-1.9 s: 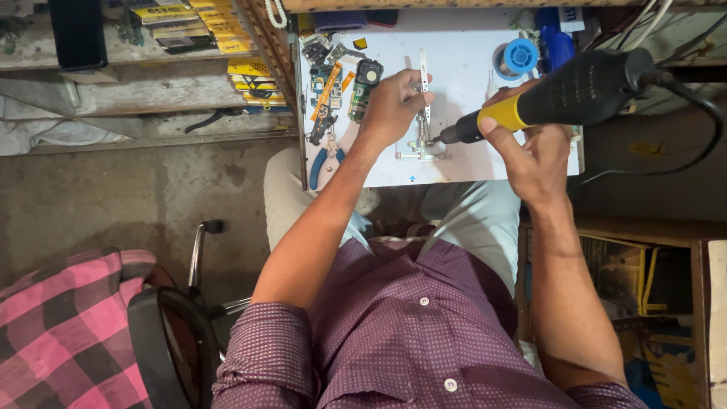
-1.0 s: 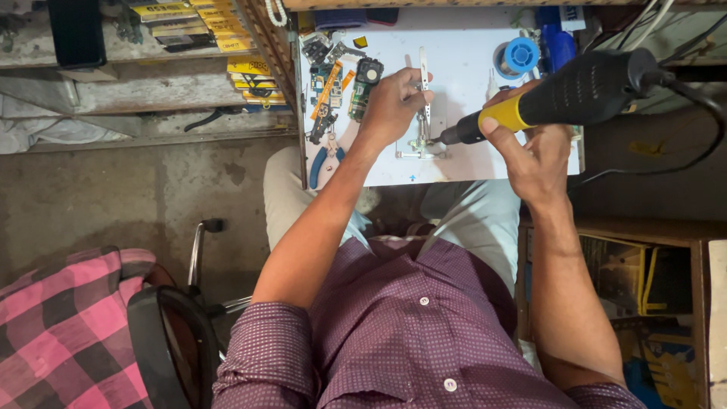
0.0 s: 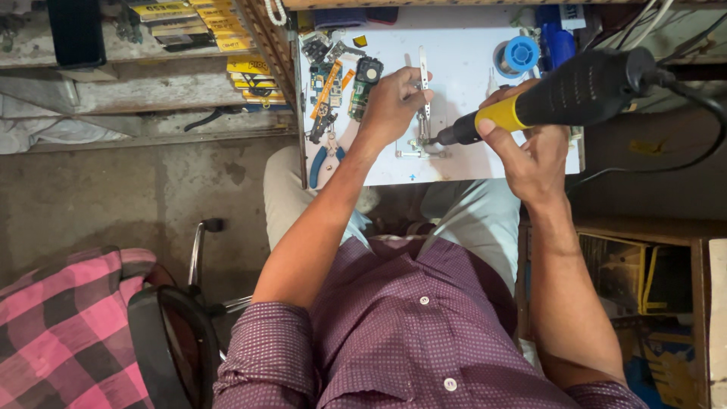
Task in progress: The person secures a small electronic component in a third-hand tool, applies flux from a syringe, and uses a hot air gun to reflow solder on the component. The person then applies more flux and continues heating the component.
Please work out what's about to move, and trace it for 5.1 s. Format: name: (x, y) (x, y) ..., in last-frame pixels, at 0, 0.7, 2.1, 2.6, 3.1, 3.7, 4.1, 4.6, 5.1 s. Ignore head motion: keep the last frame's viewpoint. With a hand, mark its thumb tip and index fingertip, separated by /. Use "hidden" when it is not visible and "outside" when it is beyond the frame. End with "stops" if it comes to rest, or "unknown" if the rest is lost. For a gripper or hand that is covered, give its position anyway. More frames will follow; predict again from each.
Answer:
black and yellow hot air gun: (544, 101) (548, 103) (547, 101) (549, 101) (563, 104) (706, 146) (702, 152) (705, 154) (692, 166)
metal tweezers: (425, 93) (424, 95) (426, 93) (425, 91) (425, 92) (418, 84) (400, 84) (384, 81) (355, 103)
tiny metal electronic component: hidden hidden hidden hidden hidden (427, 136) (410, 132) (394, 133) (394, 133)
left hand: (430, 94)/(427, 78) (430, 95)/(428, 78) (430, 93)/(428, 77) (431, 92)/(427, 75) (432, 89)/(430, 74) (423, 84)/(420, 67) (405, 85)/(399, 66) (390, 88)/(384, 68) (361, 108)/(354, 98)
right hand: (486, 126)/(505, 102) (488, 127)/(506, 108) (486, 127)/(503, 106) (488, 126)/(508, 103) (501, 125)/(521, 108) (709, 149)/(699, 118) (698, 153)/(711, 129) (697, 156)/(708, 135) (660, 155)/(702, 148)

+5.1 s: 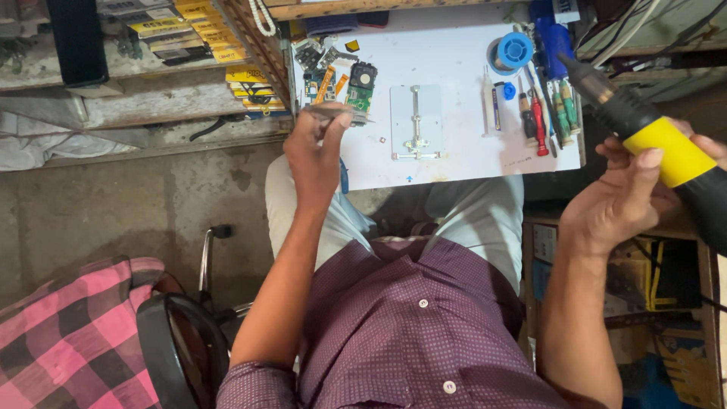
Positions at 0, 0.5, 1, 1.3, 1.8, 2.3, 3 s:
black and yellow hot air gun: (679, 166) (664, 174) (633, 180) (620, 181) (584, 199) (609, 173) (609, 169)
metal tweezers: (338, 115) (370, 123) stops
left hand: (346, 119)/(339, 109) (372, 137)/(364, 136) (376, 139)/(368, 134) (406, 145)/(403, 140) (573, 214)/(558, 212) (609, 203)/(592, 186) (607, 197)/(582, 171)
right hand: (646, 156)/(689, 147) (621, 158)/(675, 155) (592, 168)/(647, 159) (577, 165)/(628, 157) (549, 178)/(594, 180) (500, 224)/(510, 217) (569, 213)/(600, 189)

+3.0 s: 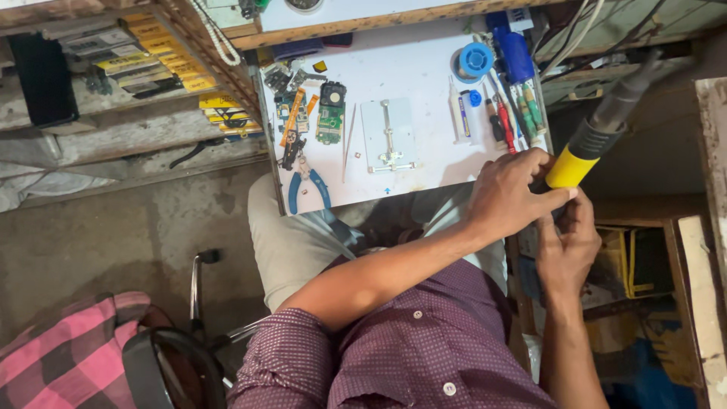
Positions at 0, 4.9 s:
left hand: (574, 192)/(549, 169) (405, 237)/(405, 232)

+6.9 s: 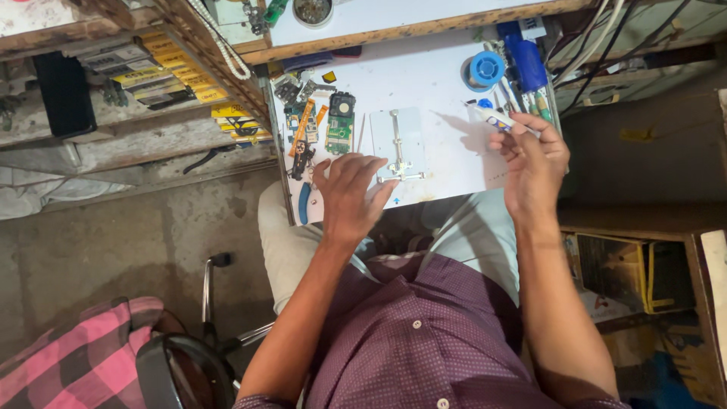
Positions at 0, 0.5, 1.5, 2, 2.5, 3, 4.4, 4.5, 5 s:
flux syringe barrel with blue label: (495, 118) (500, 138) (393, 145) (389, 145) (391, 142) (397, 145) (429, 147) (433, 149) (446, 152)
clear syringe plunger with black tip: hidden (438, 130) (438, 130) (442, 131) (442, 165) (443, 177) (462, 181) stops
left hand: (394, 184)/(383, 163) (397, 185)/(386, 162) (398, 144)/(392, 139) (387, 141)/(389, 138) (376, 133)/(387, 136) (384, 140)/(393, 135) (411, 142)/(424, 141) (414, 144)/(427, 142) (420, 157)/(428, 159)
right hand: (516, 127)/(516, 117) (511, 142)/(523, 126) (441, 149)/(447, 131) (442, 138)/(447, 125) (435, 171)/(437, 158) (437, 171)/(440, 158) (542, 154)/(458, 135) (531, 154)/(464, 143) (533, 179)/(494, 173)

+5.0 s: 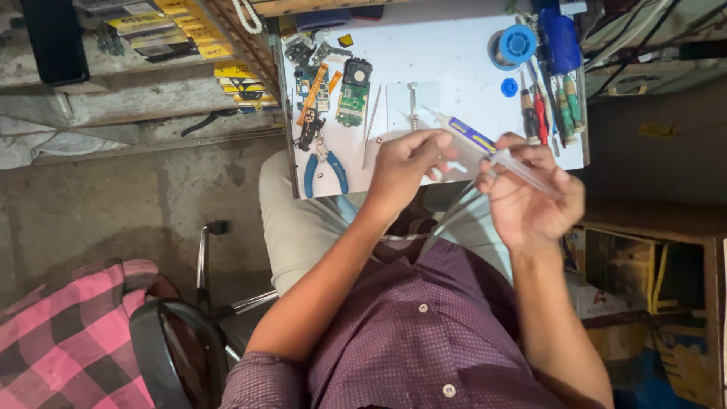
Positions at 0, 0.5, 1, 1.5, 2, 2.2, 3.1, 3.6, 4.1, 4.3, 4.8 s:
flux syringe barrel with blue label: (469, 135) (473, 165) (465, 162) (462, 161) (464, 161) (462, 159) (462, 161) stops
clear syringe plunger with black tip: (528, 176) (534, 199) (521, 195) stops
left hand: (443, 139)/(450, 142) (400, 167)/(392, 147) stops
right hand: (565, 173)/(524, 163) (567, 197)/(521, 196) (548, 193)/(505, 195) (544, 190)/(504, 196) (545, 190)/(505, 196) (543, 188)/(505, 196) (543, 189)/(504, 198) stops

